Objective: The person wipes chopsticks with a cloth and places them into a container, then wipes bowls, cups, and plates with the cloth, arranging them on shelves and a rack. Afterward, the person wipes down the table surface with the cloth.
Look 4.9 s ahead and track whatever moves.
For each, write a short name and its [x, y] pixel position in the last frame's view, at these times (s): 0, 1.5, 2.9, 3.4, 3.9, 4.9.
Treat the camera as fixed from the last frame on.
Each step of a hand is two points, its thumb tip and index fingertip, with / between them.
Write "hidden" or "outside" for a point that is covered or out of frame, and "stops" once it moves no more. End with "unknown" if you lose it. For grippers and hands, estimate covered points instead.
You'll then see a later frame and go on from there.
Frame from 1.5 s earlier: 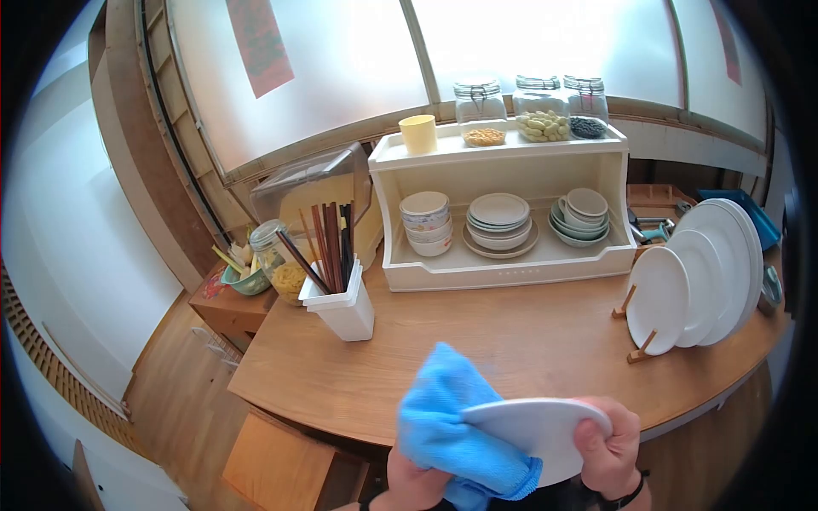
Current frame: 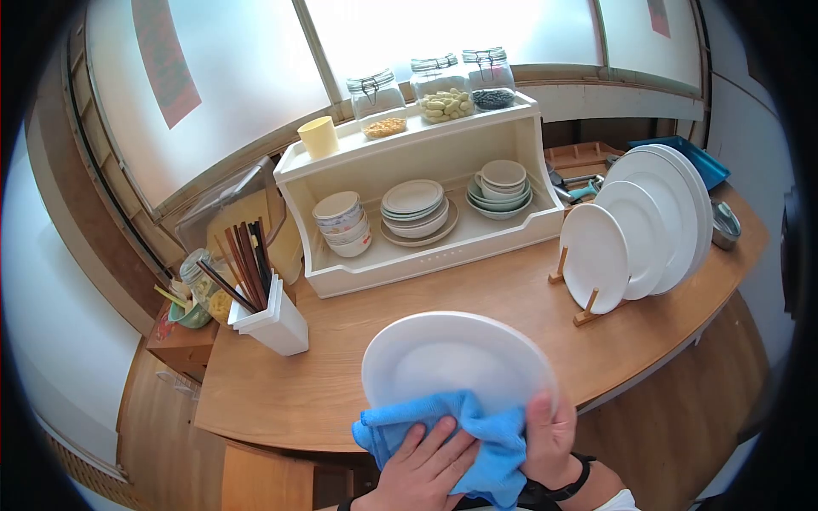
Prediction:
blue cloth: [463, 437] [341, 418] [387, 428] [389, 424] [431, 417] [408, 417]
small white plate: [458, 377] [442, 410] [492, 418] [481, 428] [490, 433] [480, 415]
left hand: [455, 475]/[466, 435] [377, 445]/[346, 406] [403, 441]/[396, 413] [400, 444]/[390, 412] [389, 443]/[371, 406] [412, 426]/[393, 388]
right hand: [533, 405]/[507, 378] [499, 415]/[476, 392] [545, 400]/[544, 370] [526, 416]/[520, 391] [532, 411]/[519, 401] [535, 445]/[534, 403]

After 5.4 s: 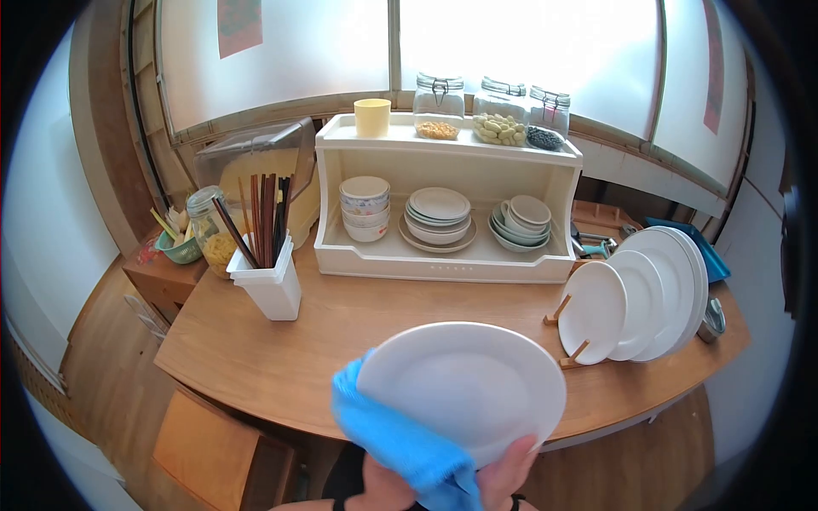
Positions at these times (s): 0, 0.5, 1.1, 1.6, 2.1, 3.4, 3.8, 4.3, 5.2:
blue cloth: [403, 443] [370, 407] [404, 428] [367, 416] [466, 442] [372, 447] [350, 407] [420, 453] [417, 400]
small white plate: [461, 392] [462, 407] [481, 446] [454, 436] [468, 398] [501, 436] [452, 444] [502, 426] [640, 297]
left hand: [421, 454]/[406, 425] [402, 440]/[386, 402] [400, 463]/[405, 421] [356, 440]/[370, 408] [437, 477]/[476, 445] [341, 460]/[351, 434] [350, 460]/[353, 431] [427, 466]/[434, 444] [406, 409]/[405, 393]
right hand: [525, 437]/[523, 404] [513, 426]/[496, 400] [531, 444]/[514, 415] [528, 451]/[508, 417] [542, 433]/[511, 408] [571, 453]/[552, 419] [516, 472]/[518, 438] [552, 476]/[573, 438] [663, 309]/[668, 293]

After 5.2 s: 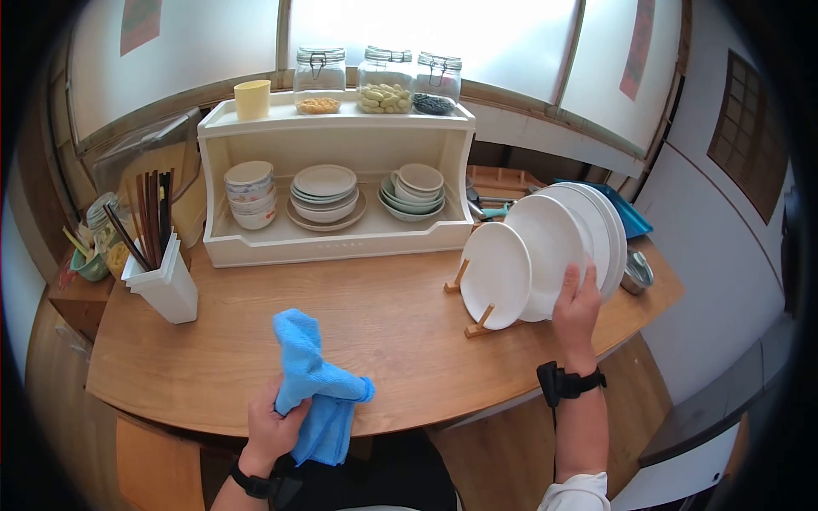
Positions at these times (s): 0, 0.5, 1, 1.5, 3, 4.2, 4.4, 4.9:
blue cloth: [316, 387] [311, 386] [308, 386] [305, 386] [309, 503] [347, 484] [350, 493] [349, 506]
small white plate: [546, 255] [521, 266] [534, 268] stops
medium white rimmed plate: [539, 261] [539, 261] [542, 239] [545, 247] [383, 500] [380, 493] [376, 486] [369, 482]
left hand: [307, 398]/[302, 381] [306, 398]/[298, 377] [299, 401]/[290, 377] [296, 402]/[285, 376] outside/[296, 485] outside/[379, 485] outside/[365, 493] outside/[364, 497]
right hand: [572, 265]/[577, 248] [535, 260]/[539, 250] [544, 252]/[547, 242] [553, 244]/[567, 225] [457, 478]/[447, 449] outside/[408, 484] [445, 509]/[412, 476] [431, 500]/[402, 457]

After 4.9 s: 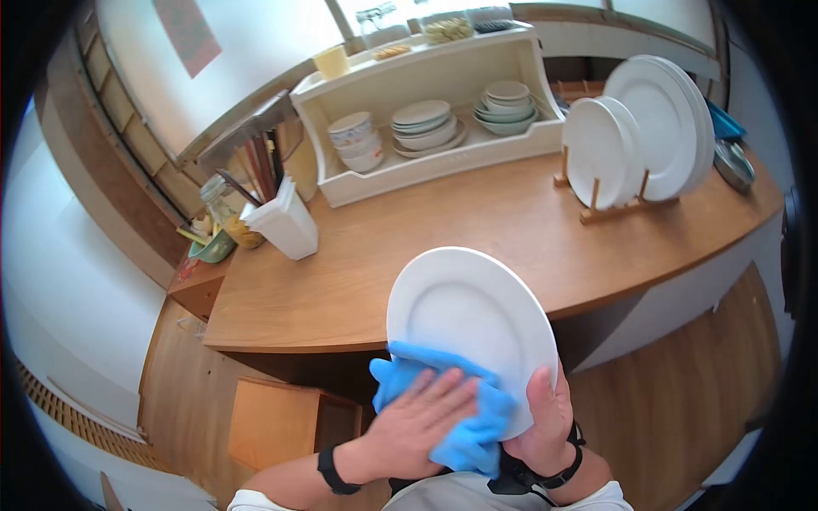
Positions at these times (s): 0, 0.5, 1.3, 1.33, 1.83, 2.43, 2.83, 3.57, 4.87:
blue cloth: [454, 406] [460, 412] [370, 401] [363, 395] [314, 363] [344, 370] [309, 382] [311, 369] [352, 369]
medium white rimmed plate: [472, 340] [474, 344] [462, 359] [459, 360] [460, 340] [471, 386] [437, 363] [467, 378] [476, 382]
left hand: [454, 437]/[471, 393] [466, 442]/[480, 399] [374, 409]/[384, 380] [370, 406]/[380, 377] [384, 393]/[361, 371] [371, 381]/[357, 345] [339, 399]/[334, 360] [360, 372]/[349, 332] [377, 418]/[357, 370]
right hand: [545, 372]/[516, 326] [541, 378]/[514, 334] [537, 421]/[506, 363] [522, 432]/[505, 366] [557, 353]/[526, 326] [532, 371]/[523, 337] [553, 387]/[558, 347] [546, 386]/[521, 363] [553, 371]/[523, 341]

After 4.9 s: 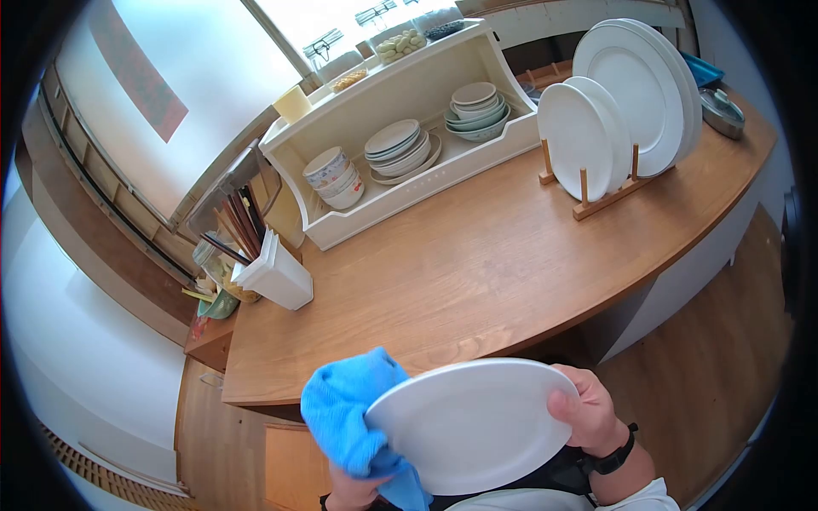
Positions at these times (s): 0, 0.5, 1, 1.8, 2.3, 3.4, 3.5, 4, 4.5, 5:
blue cloth: [355, 419] [490, 446] [483, 426] [428, 496] [360, 420] [361, 452] [349, 439] [454, 405] [435, 408] [374, 301]
medium white rimmed plate: [473, 425] [484, 363] [445, 397] [480, 391] [489, 423] [451, 381] [442, 388] [466, 401] [697, 164] [629, 66]
left hand: [386, 463]/[361, 419] [480, 480]/[499, 444] [486, 455]/[489, 412] [354, 432]/[372, 408] [367, 443]/[387, 435] [395, 470]/[380, 426] [394, 464]/[371, 422] [453, 454]/[463, 398] [459, 430]/[455, 384] [378, 311]/[381, 298]
right hand: [555, 404]/[521, 373] [565, 360]/[534, 355] [531, 404]/[505, 391] [588, 418]/[566, 369] [558, 419]/[544, 372] [532, 449]/[539, 382] [566, 419]/[553, 355] [543, 398]/[511, 380] [729, 286]/[764, 224] [672, 59]/[664, 51]

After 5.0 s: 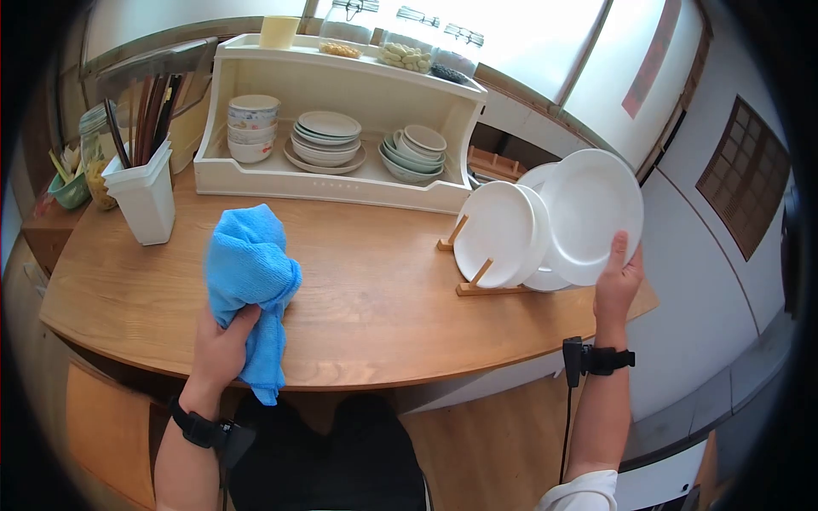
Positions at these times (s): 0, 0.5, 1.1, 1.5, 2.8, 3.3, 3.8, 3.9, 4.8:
blue cloth: [252, 287] [253, 287] [254, 290] [258, 289] [269, 344] [275, 429] [206, 425] [192, 408] [292, 405]
medium white rimmed plate: [589, 217] [548, 227] [562, 230] stops
large white plate with thin rim line: [539, 183] [539, 183] [578, 217] [571, 212] [503, 350] [422, 460] [362, 397] [349, 404] [367, 447]
left hand: [254, 302]/[259, 287] [258, 306]/[260, 290] [258, 312]/[261, 291] [260, 314]/[260, 291] [277, 417]/[282, 366] outside/[308, 428] [261, 483]/[249, 436] [232, 468]/[228, 418] [316, 452]/[301, 377]
right hand: [624, 234]/[620, 223] [557, 223]/[557, 213] [606, 213]/[617, 199] [589, 219]/[606, 202] [622, 364]/[630, 342] [480, 445]/[475, 405] [495, 442]/[482, 397] [484, 461]/[463, 418] [438, 480]/[405, 442]

